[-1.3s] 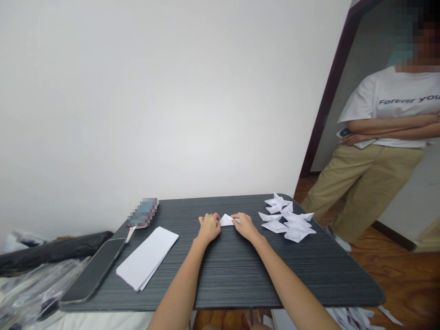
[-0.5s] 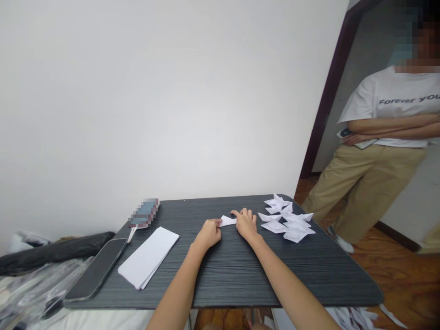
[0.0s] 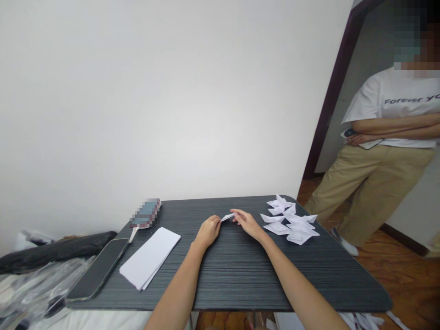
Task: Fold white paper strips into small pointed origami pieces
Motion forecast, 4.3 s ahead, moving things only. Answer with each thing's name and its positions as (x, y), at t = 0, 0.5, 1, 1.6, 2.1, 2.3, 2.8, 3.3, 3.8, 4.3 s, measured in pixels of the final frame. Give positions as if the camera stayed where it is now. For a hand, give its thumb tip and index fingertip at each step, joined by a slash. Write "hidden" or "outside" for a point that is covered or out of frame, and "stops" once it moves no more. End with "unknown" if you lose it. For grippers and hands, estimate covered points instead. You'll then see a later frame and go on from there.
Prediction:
left hand: (221, 222)/(224, 225) (229, 222)/(230, 226) (228, 219)/(229, 216) (226, 215)/(227, 214) (222, 214)/(225, 215) (223, 215)/(226, 214) (214, 212)/(216, 210) (219, 216)/(220, 215) stops
right hand: (236, 215)/(231, 210) (233, 216)/(232, 215) (232, 215)/(231, 217) (233, 217)/(229, 217) (232, 218)/(226, 217) (232, 220)/(226, 218) (242, 211)/(241, 198) (239, 212)/(238, 209) (238, 216)/(238, 215) (237, 214)/(235, 213)

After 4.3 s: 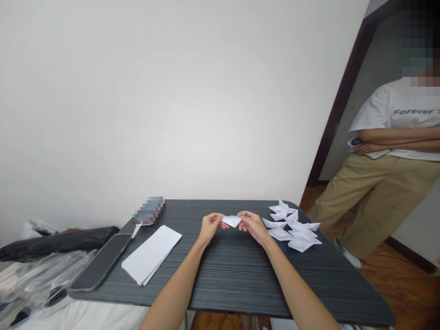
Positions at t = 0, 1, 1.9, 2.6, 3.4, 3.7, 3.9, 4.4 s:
left hand: (224, 217)/(226, 217) (221, 215)/(224, 218) (221, 220)/(221, 222) (222, 230)/(224, 231) (222, 228)/(224, 233) (230, 235)/(231, 236) (232, 227)/(231, 226) (236, 229)/(232, 226)
right hand: (240, 216)/(238, 216) (240, 217)/(238, 215) (239, 219)/(241, 221) (241, 231)/(240, 233) (245, 229)/(241, 231) (238, 230)/(236, 233) (239, 228)/(237, 231) (247, 220)/(241, 216)

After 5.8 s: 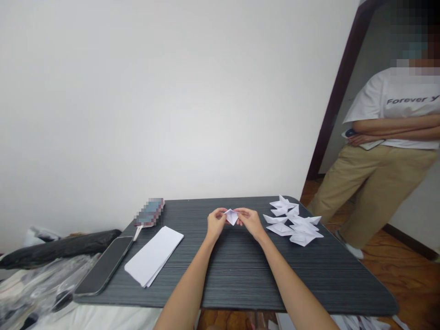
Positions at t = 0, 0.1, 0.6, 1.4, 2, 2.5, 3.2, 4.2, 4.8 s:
left hand: (228, 214)/(228, 211) (229, 215)/(229, 212) (230, 217)/(230, 209) (226, 210)/(230, 212) (232, 214)/(234, 218) (234, 216)/(238, 218) (233, 215)/(233, 212) (229, 213)/(232, 222) (230, 223)/(233, 219)
right hand: (237, 213)/(233, 212) (235, 215)/(232, 213) (237, 213)/(233, 213) (233, 214)/(232, 213) (236, 211)/(236, 211) (237, 212)/(237, 213) (239, 212)/(237, 214) (234, 225)/(235, 210) (234, 224)/(233, 222)

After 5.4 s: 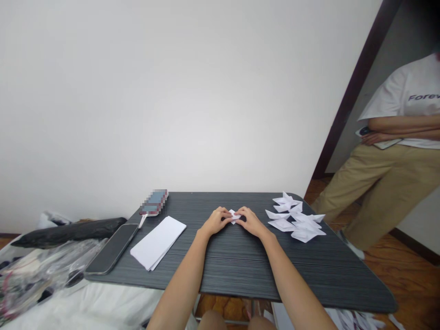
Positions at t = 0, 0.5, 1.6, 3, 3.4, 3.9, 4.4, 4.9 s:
left hand: (233, 220)/(235, 218) (228, 216)/(229, 217) (222, 212)/(224, 214) (230, 219)/(229, 218) (228, 214)/(229, 214) (228, 214)/(229, 214) (226, 213)/(228, 213) (223, 213)/(224, 214)

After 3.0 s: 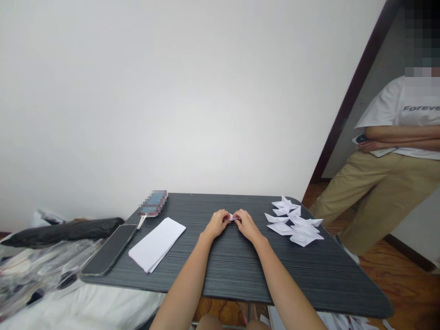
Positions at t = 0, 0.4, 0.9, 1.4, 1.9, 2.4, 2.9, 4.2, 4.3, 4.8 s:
left hand: (230, 221)/(230, 221) (229, 216)/(230, 216) (229, 216)/(230, 217) (227, 216)/(229, 215) (224, 215)/(225, 216) (223, 215)/(224, 217) (222, 216)/(223, 216) (233, 216)/(234, 218) (233, 216)/(235, 217) (236, 218)/(240, 213)

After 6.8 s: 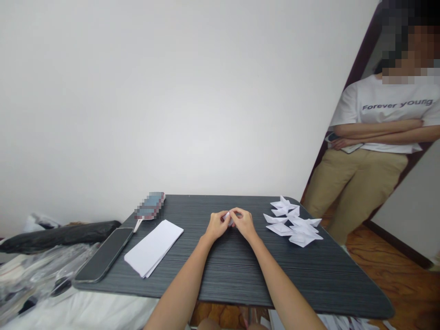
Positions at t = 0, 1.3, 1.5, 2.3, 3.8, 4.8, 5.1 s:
left hand: (230, 215)/(233, 218) (228, 216)/(230, 211) (230, 217)/(232, 211) (222, 210)/(228, 208) (222, 210)/(226, 211) (230, 220)/(229, 213) (230, 215)/(230, 209)
right hand: (231, 212)/(229, 215) (231, 212)/(228, 215) (230, 212)/(227, 214) (229, 219)/(231, 212) (228, 221)/(225, 220) (234, 218)/(234, 219) (234, 214)/(235, 215)

